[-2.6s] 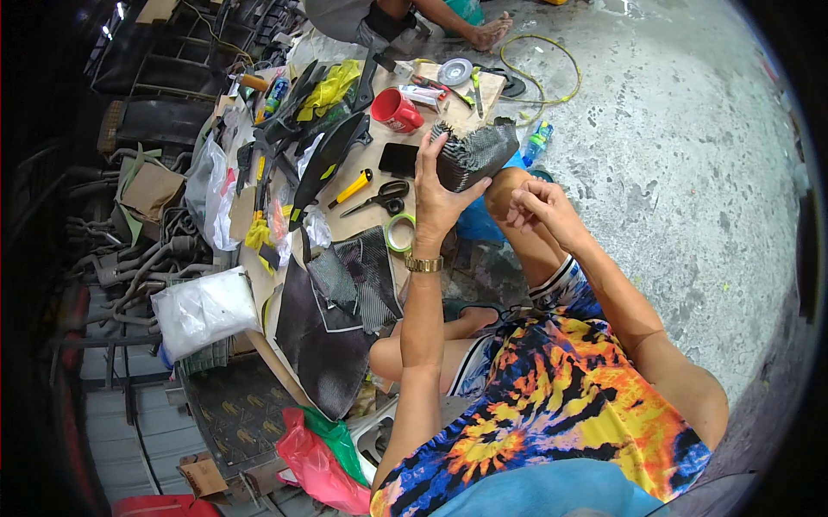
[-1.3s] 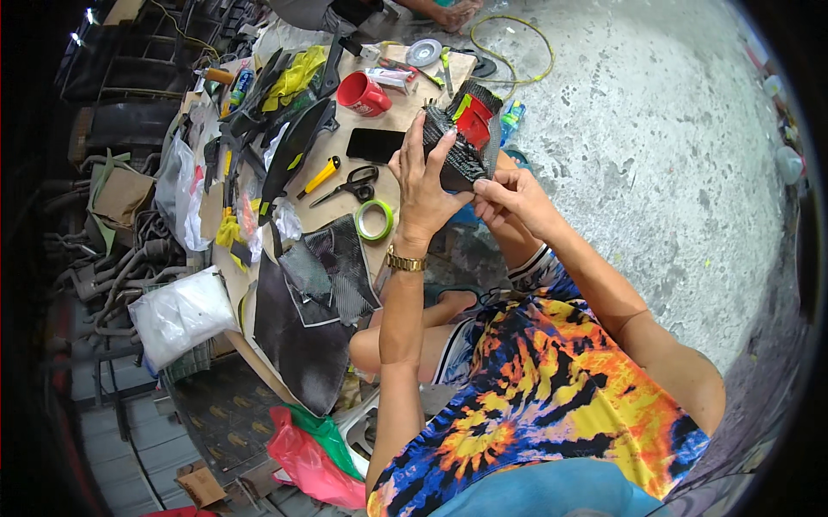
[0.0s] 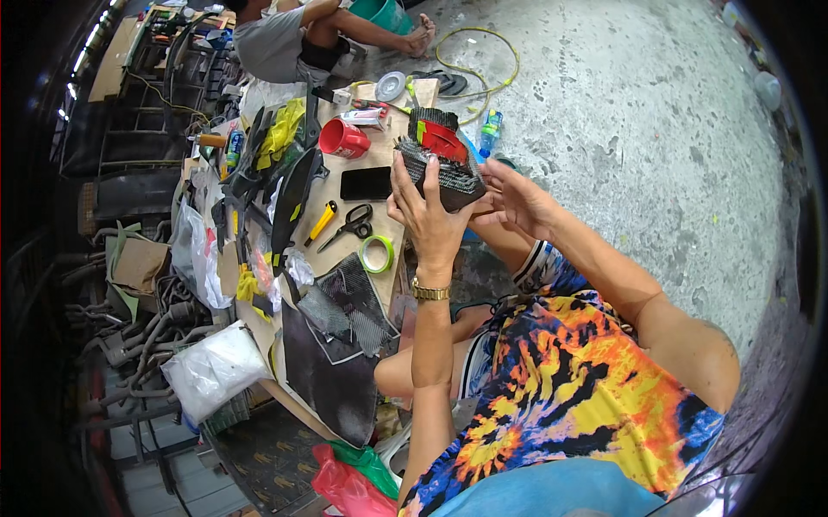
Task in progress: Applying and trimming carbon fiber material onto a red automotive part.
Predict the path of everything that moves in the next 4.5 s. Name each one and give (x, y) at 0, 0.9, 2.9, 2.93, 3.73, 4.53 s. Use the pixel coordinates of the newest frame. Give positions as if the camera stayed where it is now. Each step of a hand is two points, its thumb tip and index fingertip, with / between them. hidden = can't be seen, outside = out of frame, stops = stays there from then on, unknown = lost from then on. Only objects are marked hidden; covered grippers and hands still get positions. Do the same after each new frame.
red part wrapped in carbon fiber: (440, 158) (422, 176) (339, 438) (340, 439) (342, 455) (348, 460)
left hand: (477, 195)/(434, 158) (452, 212)/(394, 198) (353, 430)/(340, 467) (355, 431)/(342, 467) (368, 441)/(358, 484) (373, 444)/(362, 491)
right hand: (491, 165)/(474, 172) (467, 197)/(445, 198) (313, 412)/(308, 388) (315, 415)/(310, 390) (324, 429)/(324, 423) (328, 438)/(322, 426)

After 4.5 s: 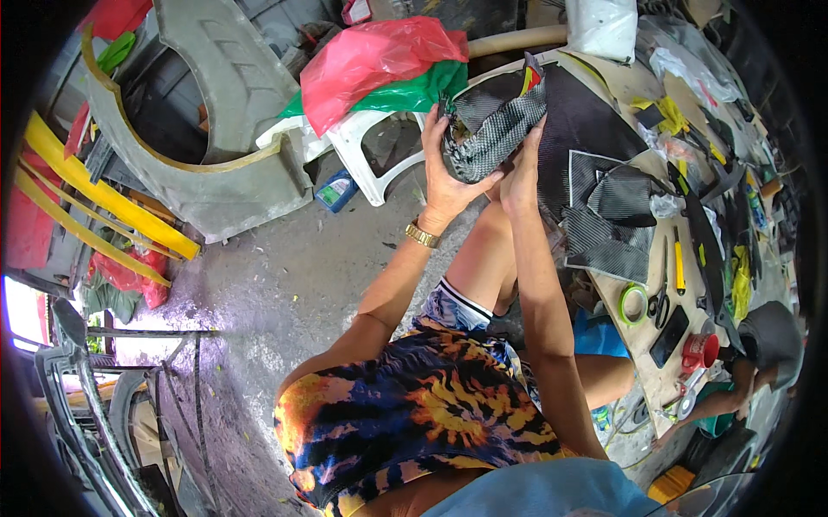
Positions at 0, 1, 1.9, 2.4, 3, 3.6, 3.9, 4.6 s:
red part wrapped in carbon fiber: (493, 123) (478, 122) (485, 128) (492, 132) (498, 123) (509, 117) (500, 114) (562, 191)
left hand: (502, 177)/(446, 119) (487, 151)/(447, 126) (465, 138)/(443, 130) (452, 139)/(452, 135) (436, 137)/(464, 137) (437, 138)/(469, 128) (429, 141)/(456, 127) (539, 231)/(527, 174)
right hand: (538, 127)/(538, 111) (504, 131)/(528, 115) (510, 141)/(524, 119) (523, 151)/(542, 126) (549, 190)/(559, 173) (530, 183)/(523, 185) (554, 201)/(553, 184) (600, 212)/(572, 179)

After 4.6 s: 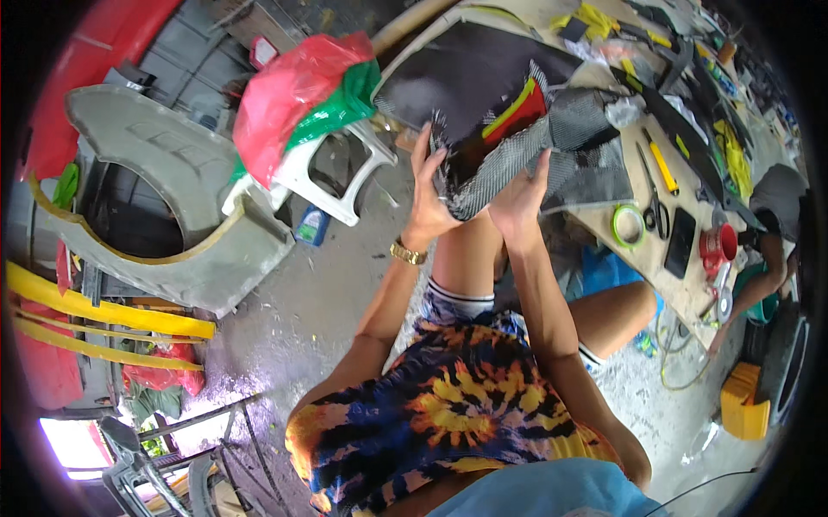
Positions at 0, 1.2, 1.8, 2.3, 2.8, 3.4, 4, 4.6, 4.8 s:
red part wrapped in carbon fiber: (495, 145) (503, 145) (525, 130) (580, 147) (568, 161) (575, 165) (567, 157) (529, 149) (507, 144)
left hand: (489, 195)/(444, 146) (487, 221)/(445, 158) (481, 206)/(449, 142) (515, 230)/(508, 171) (498, 243)/(481, 187) (493, 238)/(477, 187) (481, 235)/(465, 180) (429, 227)/(434, 195) (433, 223)/(424, 195)
right hand: (547, 149)/(505, 127) (552, 159)/(512, 133) (567, 149)/(529, 125) (600, 178)/(571, 150) (600, 188)/(572, 157) (601, 192)/(570, 158) (605, 194)/(579, 156) (584, 179)/(561, 145) (574, 171)/(544, 135)

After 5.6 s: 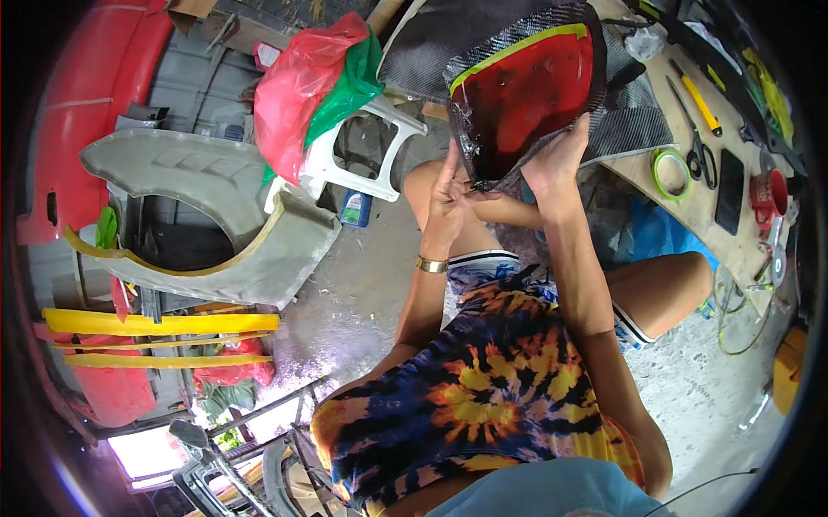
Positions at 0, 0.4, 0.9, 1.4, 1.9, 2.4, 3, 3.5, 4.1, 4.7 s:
red part wrapped in carbon fiber: (524, 93) (517, 95) (515, 90) (521, 76) (515, 59) (524, 64) stops
green masking tape roll: (670, 173) (670, 173) (670, 173) (670, 173) (670, 173) (668, 165) (578, 208) (574, 200) (642, 199) (686, 164)
short strip of green tape: hidden hidden hidden hidden hidden hidden hidden hidden (564, 194) (535, 182)
left hand: (472, 187)/(451, 137) (482, 181)/(453, 133) (483, 170)/(455, 137) (484, 141)/(476, 121) (485, 102)/(470, 84) (490, 106)/(468, 88) (564, 222)/(553, 173) (555, 198)/(553, 196) (553, 198)/(550, 192) (526, 190)/(505, 151)
right hand: (584, 100)/(546, 70) (578, 100)/(543, 73) (577, 97)/(538, 70) (569, 84)/(529, 71) (562, 58)/(533, 63) (649, 177)/(658, 163) (577, 236)/(581, 220) (576, 219)/(579, 205) (662, 193)/(663, 185) (541, 182)/(546, 163)

